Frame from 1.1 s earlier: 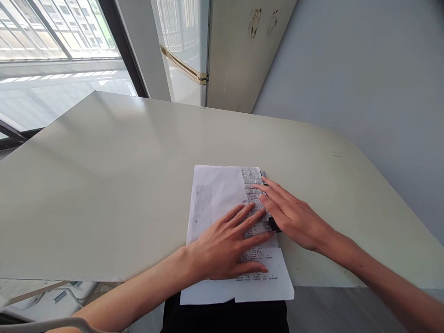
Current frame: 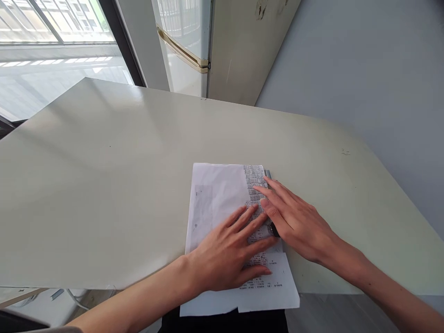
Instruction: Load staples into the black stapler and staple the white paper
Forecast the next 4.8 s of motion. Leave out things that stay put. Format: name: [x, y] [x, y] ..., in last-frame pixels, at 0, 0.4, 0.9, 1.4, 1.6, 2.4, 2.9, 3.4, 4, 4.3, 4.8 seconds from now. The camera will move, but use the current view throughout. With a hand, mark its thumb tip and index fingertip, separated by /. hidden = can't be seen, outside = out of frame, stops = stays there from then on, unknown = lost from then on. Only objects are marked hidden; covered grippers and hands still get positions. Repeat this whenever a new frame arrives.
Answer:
white printed paper: [233, 233] [235, 235] [233, 234] [221, 226] [209, 221] [200, 175] hidden hidden [260, 107] [305, 127] [321, 148]
black stapler with red button: [275, 229] [280, 234] [307, 229] [292, 222] [292, 220] [310, 174] [309, 173] [306, 179] [302, 195] stops
left hand: [295, 270]/[301, 233] [294, 270]/[301, 237] [290, 267]/[300, 236] [275, 253]/[291, 227] [262, 246]/[281, 219] [245, 196]/[259, 174] unknown
right hand: [285, 198]/[277, 185] [289, 200]/[278, 185] [276, 204]/[268, 181] [319, 223]/[305, 205] [327, 227]/[318, 214] [337, 182]/[333, 175] [334, 182]/[333, 176] [331, 190]/[335, 186] [326, 208]/[335, 203] [326, 209]/[334, 203] [324, 209]/[328, 200]

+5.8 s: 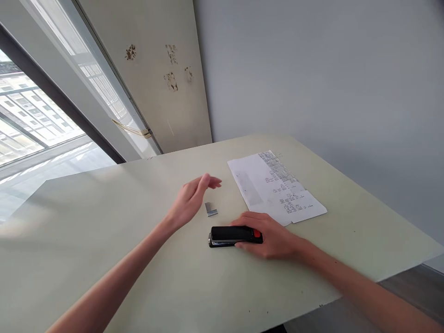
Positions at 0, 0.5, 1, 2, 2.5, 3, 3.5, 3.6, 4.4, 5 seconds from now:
black stapler with red button: [236, 236] [209, 244] [210, 248] [163, 248] [170, 249] [182, 241] [182, 240] [184, 239] [186, 237] [185, 231]
strip of staples: hidden hidden hidden hidden hidden hidden hidden hidden [143, 238] [160, 246]
left hand: [234, 171]/[245, 183] [189, 212]/[199, 218] [159, 207]/[174, 212] [167, 214]/[187, 204] [176, 214]/[184, 211] [188, 215]/[194, 211] [187, 219]/[197, 219] [188, 217]/[196, 217] [175, 216]/[184, 212] [193, 236]/[203, 209]
right hand: [261, 241]/[252, 228] [239, 221]/[232, 221] [242, 222]/[239, 223] [199, 240]/[171, 253] [205, 239]/[177, 255] [216, 234]/[191, 247] [218, 232]/[189, 245] [220, 232]/[190, 245] [228, 225]/[196, 238] [227, 221]/[195, 229]

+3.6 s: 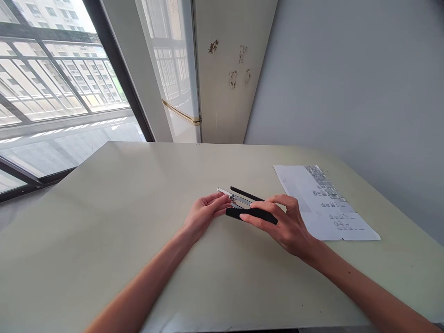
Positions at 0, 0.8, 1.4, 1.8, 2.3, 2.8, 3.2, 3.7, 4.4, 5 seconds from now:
black stapler with red button: [253, 207] [254, 206] [257, 201] [254, 197] [224, 170] [216, 168] [218, 162] stops
strip of staples: hidden [209, 198] [220, 209] [221, 206] [212, 207] [212, 208] [218, 209] [231, 209] [242, 212] [364, 198]
left hand: [251, 191]/[253, 194] [237, 188]/[242, 187] [253, 208]/[258, 189] [255, 208]/[259, 190] [237, 190]/[244, 190] [231, 188]/[244, 187] [235, 187]/[250, 193] [240, 188]/[259, 199] [250, 192]/[275, 210] [241, 186]/[260, 196]
right hand: [280, 211]/[262, 213] [288, 208]/[267, 209] [289, 203]/[270, 201] [282, 199]/[271, 190] [246, 170]/[247, 161] [239, 164]/[240, 156] [238, 208]/[238, 198] [252, 208]/[244, 204] [272, 211]/[264, 209] [395, 203]/[397, 199]

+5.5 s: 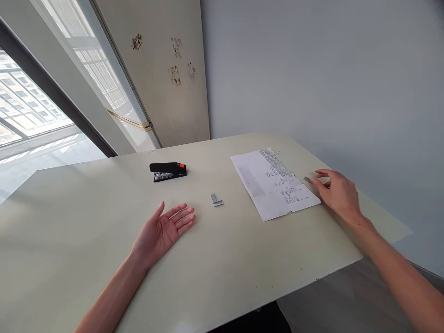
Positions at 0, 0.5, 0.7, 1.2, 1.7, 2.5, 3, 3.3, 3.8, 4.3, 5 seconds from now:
black stapler with red button: [169, 171] [169, 171] [169, 171] [169, 171] [169, 171] [169, 171] [169, 171] [163, 183] [185, 197] [200, 213] [197, 209]
strip of staples: [214, 198] [214, 198] [212, 209] [198, 211] [165, 224] [155, 212] [156, 220] [154, 222] [132, 225] [160, 231] [156, 199]
left hand: [191, 199]/[208, 200] [189, 197]/[205, 200] [187, 197]/[204, 202] [193, 201]/[203, 205] [193, 203]/[208, 205] [189, 210]/[186, 196] [189, 211]/[191, 206] [189, 209]/[190, 209] [168, 201]/[168, 212] [201, 215]/[199, 215] [189, 170]/[193, 174]
right hand: [333, 174]/[335, 171] [232, 205]/[235, 194] [232, 203]/[230, 203] [226, 208]/[218, 205] [201, 221]/[188, 218] [181, 199]/[194, 201] [185, 199]/[194, 200] [191, 172]/[188, 164] [209, 186]/[211, 182] [224, 203]/[223, 198] [242, 198]/[239, 184]

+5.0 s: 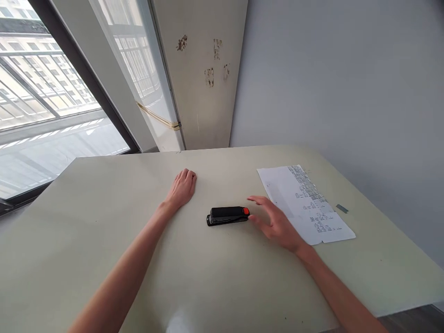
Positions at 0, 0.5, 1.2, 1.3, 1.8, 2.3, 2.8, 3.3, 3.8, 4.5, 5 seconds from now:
white printed paper: [302, 203] [300, 206] [274, 235] [255, 241] [181, 277] [167, 278] [169, 259] stops
black stapler with red button: [228, 216] [230, 216] [217, 178] [216, 176] [216, 179] [214, 182] [243, 212] [247, 217] stops
strip of staples: [189, 200] [186, 182] [186, 182] [186, 182] [186, 182] [186, 182] [186, 182] [186, 182] [186, 182] [188, 183] [216, 226]
left hand: [218, 173]/[220, 176] [237, 205]/[237, 191] [237, 182]/[230, 180] [234, 179]/[228, 171] [222, 247]/[228, 218] [218, 260]/[218, 228] [228, 237]/[230, 217] [252, 218]/[248, 216] [235, 225]/[234, 220] [218, 179]/[215, 182] [238, 222]/[238, 220]
right hand: [275, 213]/[271, 197] [319, 238]/[316, 217] [282, 281]/[281, 253] [260, 296]/[262, 262] [241, 278]/[225, 264] [242, 178]/[243, 170] [270, 207]/[268, 202] [283, 203]/[270, 207] [273, 218]/[269, 211] stops

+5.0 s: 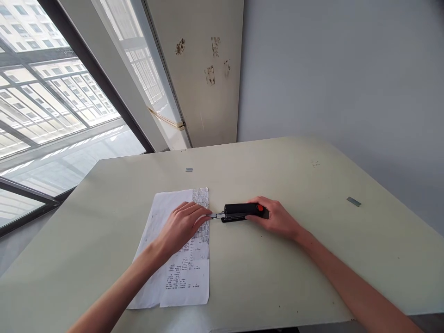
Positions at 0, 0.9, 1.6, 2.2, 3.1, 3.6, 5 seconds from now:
white printed paper: [176, 243] [176, 243] [176, 243] [176, 242] [196, 248] [202, 248] [210, 247]
black stapler with red button: [245, 212] [246, 212] [244, 211] [244, 215] [253, 226] [252, 236] [241, 244]
left hand: [234, 213]/[235, 211] [233, 216]/[236, 211] [252, 207]/[243, 203] [204, 314]/[208, 252] [203, 292]/[223, 271] outside/[237, 266] [256, 279]/[263, 241]
right hand: [270, 211]/[269, 206] [271, 211]/[270, 205] [270, 211]/[269, 206] [271, 216]/[269, 210] [275, 224]/[274, 217] [273, 221]/[269, 211] [239, 210]/[242, 203]

